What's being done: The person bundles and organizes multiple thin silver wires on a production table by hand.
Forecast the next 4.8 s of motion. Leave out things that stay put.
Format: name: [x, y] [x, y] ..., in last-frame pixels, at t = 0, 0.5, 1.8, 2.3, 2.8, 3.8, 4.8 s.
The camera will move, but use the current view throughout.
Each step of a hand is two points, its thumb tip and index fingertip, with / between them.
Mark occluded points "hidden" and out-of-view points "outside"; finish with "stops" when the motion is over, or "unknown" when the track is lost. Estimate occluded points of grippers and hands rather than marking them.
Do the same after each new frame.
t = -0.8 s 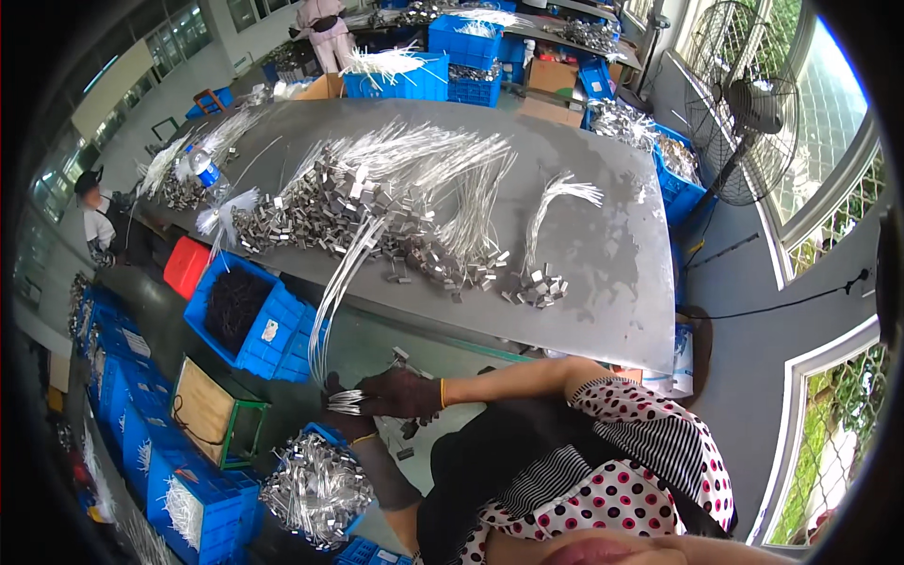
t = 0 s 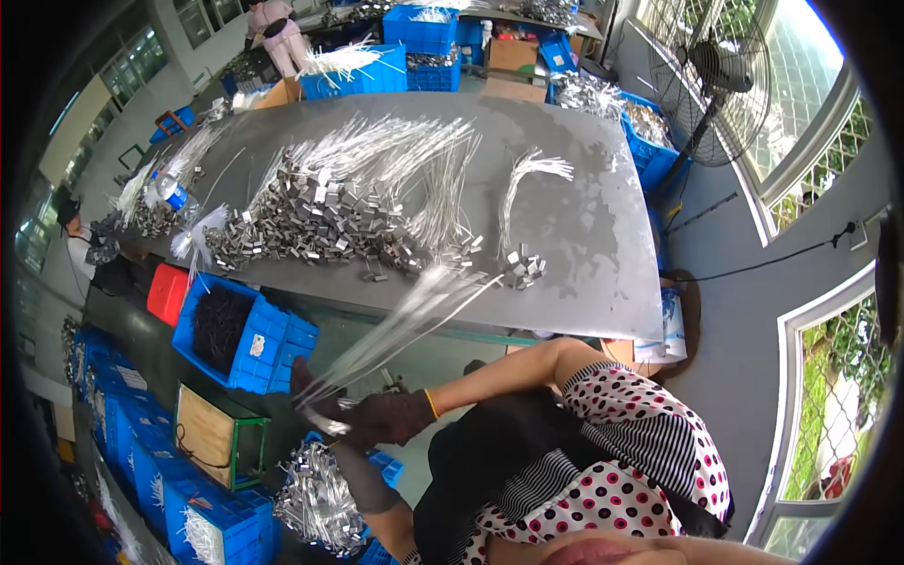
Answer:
long silver wire bundle with metal clips: [339, 384] [322, 391] [313, 417] [300, 443] [342, 406] [331, 352] [499, 257]
left hand: [321, 377]/[305, 366] [284, 404]/[281, 391] [351, 408]/[337, 398] [308, 456]/[302, 459] [348, 426]/[339, 427] [420, 396]/[405, 382] [495, 348]/[487, 341]
right hand: [350, 438]/[332, 422] [349, 434]/[351, 435] [364, 423]/[362, 419] [382, 383]/[367, 376] [330, 420]/[314, 415] [311, 373]/[324, 386] [491, 213]/[482, 213]

